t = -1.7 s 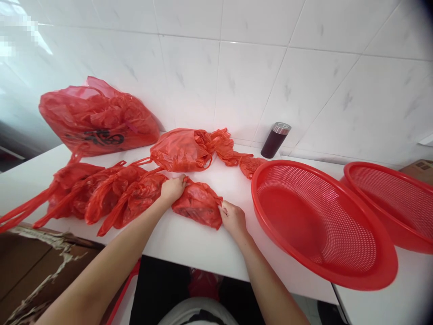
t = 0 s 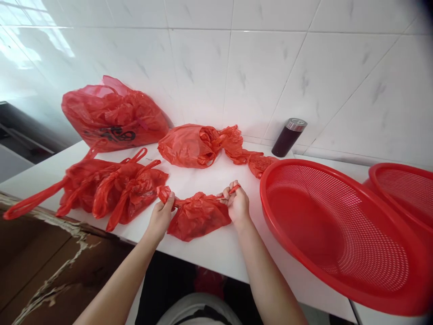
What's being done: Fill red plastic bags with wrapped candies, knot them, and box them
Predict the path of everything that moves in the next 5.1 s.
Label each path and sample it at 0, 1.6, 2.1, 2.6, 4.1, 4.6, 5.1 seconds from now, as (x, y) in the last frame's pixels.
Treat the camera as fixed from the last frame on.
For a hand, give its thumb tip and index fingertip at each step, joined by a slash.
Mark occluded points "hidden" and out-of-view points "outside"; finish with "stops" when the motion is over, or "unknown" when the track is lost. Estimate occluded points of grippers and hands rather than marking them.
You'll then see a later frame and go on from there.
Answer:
small filled red plastic bag: (198, 217) outside (24, 240) outside hidden hidden hidden
small filled red plastic bag: (83, 173) (83, 173) (83, 173) (83, 173) (38, 235) (31, 239) (5, 236)
left hand: (174, 192)/(178, 204) outside (18, 243)/(10, 244) outside (41, 241)/(36, 240) (58, 242)/(53, 241) (5, 183)/(9, 184)
right hand: (236, 180)/(235, 191) (110, 272)/(101, 269) unknown

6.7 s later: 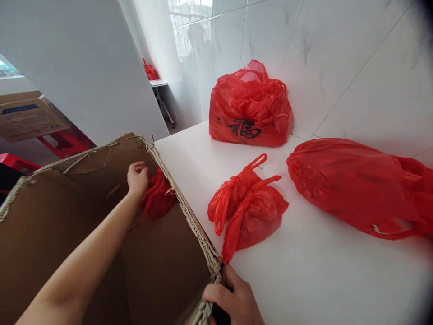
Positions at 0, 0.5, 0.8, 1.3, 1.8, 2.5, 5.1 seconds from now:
small filled red plastic bag: (231, 199) (233, 190) (168, 145) (160, 211) (161, 214) (161, 214) hidden
small filled red plastic bag: (258, 215) (258, 215) (258, 215) (258, 215) (258, 215) (238, 182) hidden
right hand: (210, 313)/(202, 304) (216, 321)/(203, 306) (217, 324)/(204, 309) (215, 317)/(201, 305) (216, 319)/(201, 304) (215, 323)/(202, 304) outside

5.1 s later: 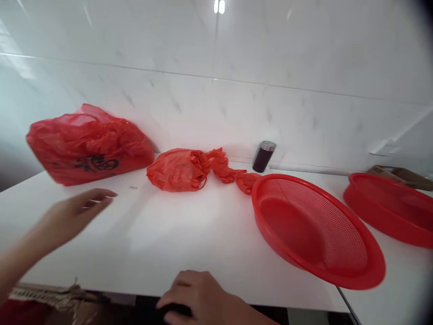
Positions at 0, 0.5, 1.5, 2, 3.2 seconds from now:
medium stuffed red plastic bag: (176, 171) (176, 171) (190, 195) (172, 179) (183, 174)
bundle of empty red plastic bags: (214, 162) (214, 162) (213, 167) (223, 163) (229, 160)
left hand: (129, 202)/(128, 198) (226, 191)/(227, 188) (187, 187)/(176, 178) (169, 176)/(157, 168) (215, 187)/(224, 185)
right hand: outside/(157, 309) (283, 257)/(281, 240) (198, 188)/(198, 176) (241, 166)/(240, 161) (263, 214)/(252, 211)

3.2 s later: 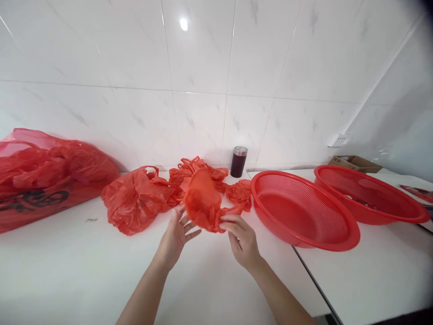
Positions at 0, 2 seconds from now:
small thin red plastic bag: (205, 202) (217, 321)
right hand: (231, 229)/(218, 228) (233, 275)/(261, 302)

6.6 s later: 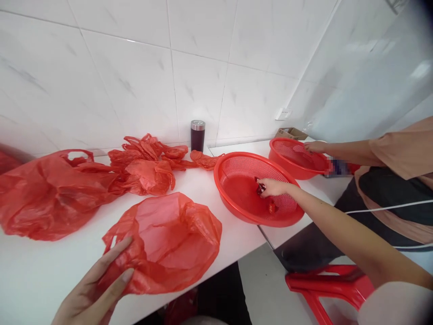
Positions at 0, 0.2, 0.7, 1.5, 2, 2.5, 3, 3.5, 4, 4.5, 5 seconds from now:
small thin red plastic bag: hidden (182, 239) (178, 251) (180, 254) (184, 255) (158, 259) (77, 314) hidden hidden hidden (118, 261)
handful of wrapped candies: (260, 188) (245, 170) (176, 254) (176, 254) (176, 254) (176, 254) (176, 254) hidden hidden hidden hidden
red wrapped candy: (272, 207) (272, 207) (270, 207) (267, 208) (221, 199) hidden hidden hidden hidden hidden hidden
right hand: (262, 197)/(259, 191) (243, 187)/(239, 177) (200, 225)/(186, 214) (267, 208)/(265, 205) (216, 207)/(223, 202) (227, 223)/(225, 232) (180, 241)/(156, 229) (141, 147)/(143, 152) (121, 181)/(118, 174) (128, 183)/(116, 175) (173, 188)/(179, 197)

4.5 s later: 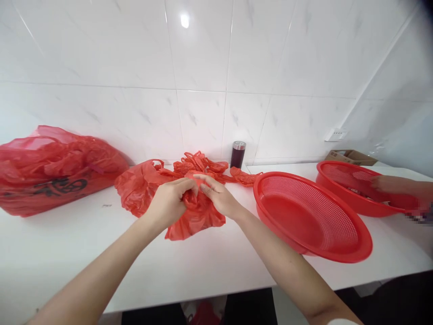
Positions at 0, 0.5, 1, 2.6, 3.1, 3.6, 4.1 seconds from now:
small thin red plastic bag: (195, 217) (196, 229) (198, 227) (182, 235) (151, 237) (105, 241) (29, 247)
crumpled empty red plastic bag: (242, 177) (242, 177) (242, 177) (242, 177) (240, 172) (212, 163) (207, 187)
left hand: (181, 202)/(195, 201) (171, 220)/(174, 232) (189, 203)/(191, 209) (178, 226)/(177, 224) unknown
right hand: (201, 182)/(193, 176) (222, 193)/(224, 202) (206, 210)/(208, 205) (234, 196)/(236, 188) (237, 189)/(241, 178) (235, 166)/(233, 156) (245, 183)/(246, 174)

